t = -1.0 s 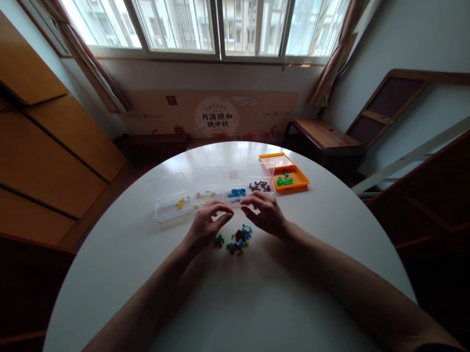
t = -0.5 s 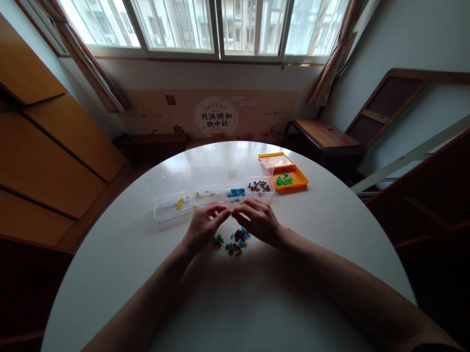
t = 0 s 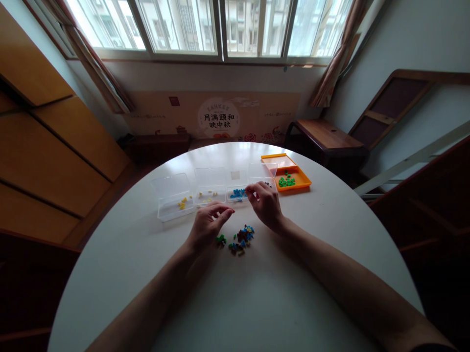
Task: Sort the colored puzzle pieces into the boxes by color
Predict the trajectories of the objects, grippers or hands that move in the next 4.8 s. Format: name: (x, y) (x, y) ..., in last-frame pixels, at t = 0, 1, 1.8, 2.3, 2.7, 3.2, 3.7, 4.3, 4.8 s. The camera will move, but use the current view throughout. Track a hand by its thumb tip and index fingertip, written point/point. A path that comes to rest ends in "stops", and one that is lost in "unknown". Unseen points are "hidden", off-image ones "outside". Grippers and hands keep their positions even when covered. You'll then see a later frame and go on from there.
small brown puzzle piece: hidden hidden hidden hidden hidden hidden (241, 218) (235, 213) (245, 188)
left hand: (232, 210)/(234, 213) (238, 234)/(245, 235) (239, 229)/(243, 228) (239, 234)/(243, 236) (243, 231)/(242, 233) (240, 234)/(242, 234) (239, 218)/(238, 221) (233, 212)/(232, 215) (226, 212)/(226, 214)
right hand: (247, 192)/(245, 193) (254, 194)/(251, 194) (250, 200)/(246, 200) (250, 201)/(246, 201) (250, 201)/(246, 202) (250, 201)/(246, 202) (248, 206)/(243, 207) (239, 215)/(238, 217) (246, 191)/(244, 189)

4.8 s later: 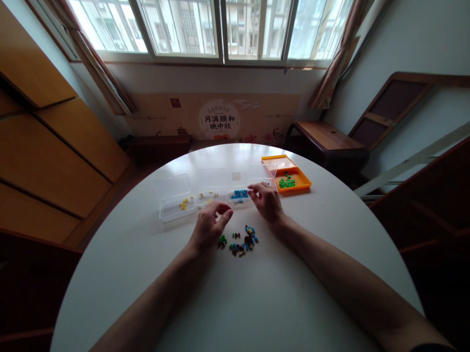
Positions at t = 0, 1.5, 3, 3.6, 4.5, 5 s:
small brown puzzle piece: (234, 237) (238, 213) hidden hidden hidden hidden
small green puzzle piece: (222, 239) (222, 239) (222, 239) (222, 239) (238, 216) (269, 183)
left hand: (231, 211)/(231, 213) (236, 213)/(237, 214) (217, 231)/(224, 231) (220, 232)/(222, 235) (230, 217)/(229, 222) (230, 223)/(229, 226)
right hand: (250, 191)/(247, 189) (242, 215)/(240, 216) (278, 180)/(276, 179) (258, 196)/(253, 196) (238, 217)/(240, 218) (269, 184)/(270, 184)

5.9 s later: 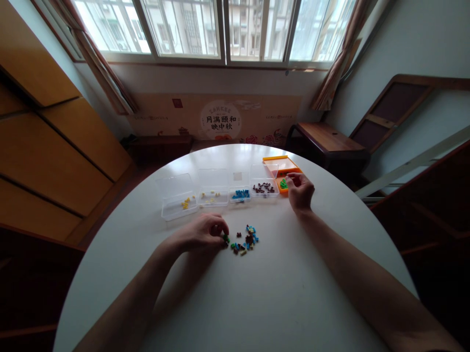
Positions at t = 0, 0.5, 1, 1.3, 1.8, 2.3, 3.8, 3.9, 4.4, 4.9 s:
small green puzzle piece: (226, 239) (235, 220) (236, 212) (235, 213) (254, 189) (291, 175) hidden hidden hidden hidden
small brown puzzle piece: (238, 235) (238, 235) (238, 235) (238, 235) (238, 235) (238, 235) (238, 212) (240, 213) (239, 210) (271, 181)
left hand: (223, 242)/(228, 239) (236, 223)/(237, 219) (236, 214)/(236, 220) (235, 215)/(236, 219) (236, 214)/(235, 216) (237, 216)/(237, 217) (237, 212)/(238, 215) (239, 212)/(239, 216) stops
right hand: (288, 177)/(287, 176) (245, 210)/(245, 205) (238, 218)/(241, 218) (240, 214)/(238, 215) (259, 191)/(257, 192) (293, 174)/(293, 172) (240, 219)/(242, 218) (240, 218)/(243, 218) (244, 212)/(242, 215) (273, 181)/(272, 181)

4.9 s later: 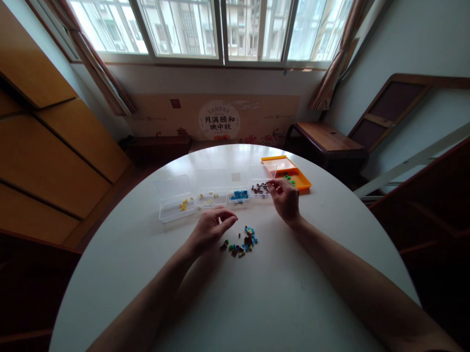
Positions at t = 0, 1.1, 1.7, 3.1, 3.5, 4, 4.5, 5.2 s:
small green puzzle piece: (226, 242) hidden hidden (251, 203) (288, 175) hidden hidden hidden
left hand: (236, 218)/(237, 222) (226, 243)/(230, 246) (234, 240)/(237, 243) (239, 221)/(240, 220) (238, 223)/(239, 221) (238, 234)/(245, 234) (231, 251)/(233, 248) (237, 239)/(239, 243)
right hand: (270, 183)/(268, 184) (265, 189)/(263, 189) (258, 196)/(255, 197) (252, 204)/(252, 203) (289, 172)/(289, 171) (285, 176)/(282, 175) (273, 185)/(269, 184) (266, 190)/(262, 190)

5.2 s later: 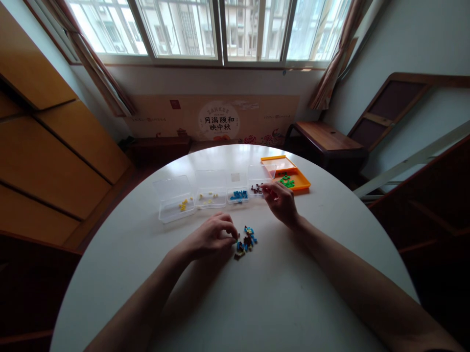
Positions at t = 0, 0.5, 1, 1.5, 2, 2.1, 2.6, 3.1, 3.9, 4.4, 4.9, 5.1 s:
small green puzzle piece: hidden (233, 213) (239, 213) (285, 176) hidden hidden hidden hidden hidden hidden hidden hidden
small brown puzzle piece: (224, 245) (224, 245) (224, 245) (224, 245) (224, 245) (224, 245) (227, 233) (230, 219) (251, 196) (270, 182) hidden hidden
small brown puzzle piece: (230, 239) (230, 239) (230, 239) (230, 239) (230, 239) (230, 239) (230, 239) (230, 239) (230, 239) (230, 239) (232, 237) (235, 222)
left hand: (235, 239)/(237, 243) (234, 214)/(233, 217) (236, 212)/(236, 217) (233, 212)/(232, 215) (220, 231)/(224, 232) (220, 238)/(222, 239) (222, 239)/(224, 241) (233, 217)/(230, 222) (234, 210)/(234, 214) (218, 235)/(227, 235) (234, 235)/(232, 238) (235, 221)/(233, 225)
right hand: (264, 190)/(260, 190) (237, 220)/(234, 218) (242, 214)/(242, 215) (286, 175)/(286, 174) (282, 178)/(279, 176) (277, 179)/(276, 177) (265, 187)/(263, 187) (235, 223)/(231, 218) (253, 197)/(252, 199) (270, 183)/(269, 183) (262, 190)/(260, 191) (248, 207)/(244, 207)

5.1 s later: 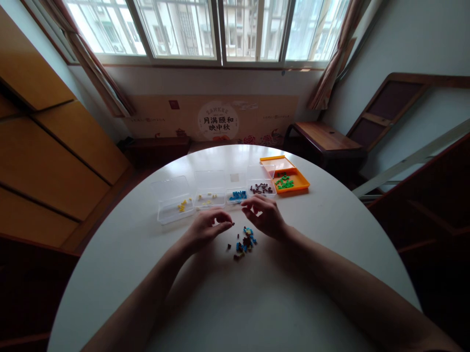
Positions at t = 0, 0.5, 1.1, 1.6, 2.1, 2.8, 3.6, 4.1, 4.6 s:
small brown puzzle piece: (228, 246) (228, 246) (228, 246) (230, 245) (233, 227) (237, 214) hidden hidden hidden
small brown puzzle piece: (238, 237) (238, 237) (238, 237) (238, 237) (238, 237) (238, 237) (238, 237) (238, 236) (236, 223)
left hand: (232, 223)/(231, 226) (235, 218)/(232, 222) (234, 237)/(230, 236) (228, 248)/(229, 246) (234, 226)/(231, 228) (234, 219)/(231, 226) (234, 231)/(235, 233) (236, 235)/(238, 241) (235, 223)/(231, 228)
right hand: (245, 208)/(242, 209) (235, 220)/(236, 222) (263, 188)/(262, 188) (264, 189)/(262, 189) (240, 218)/(238, 216) (240, 214)/(241, 217) (271, 184)/(268, 179) (263, 191)/(259, 190) (239, 223)/(235, 224)

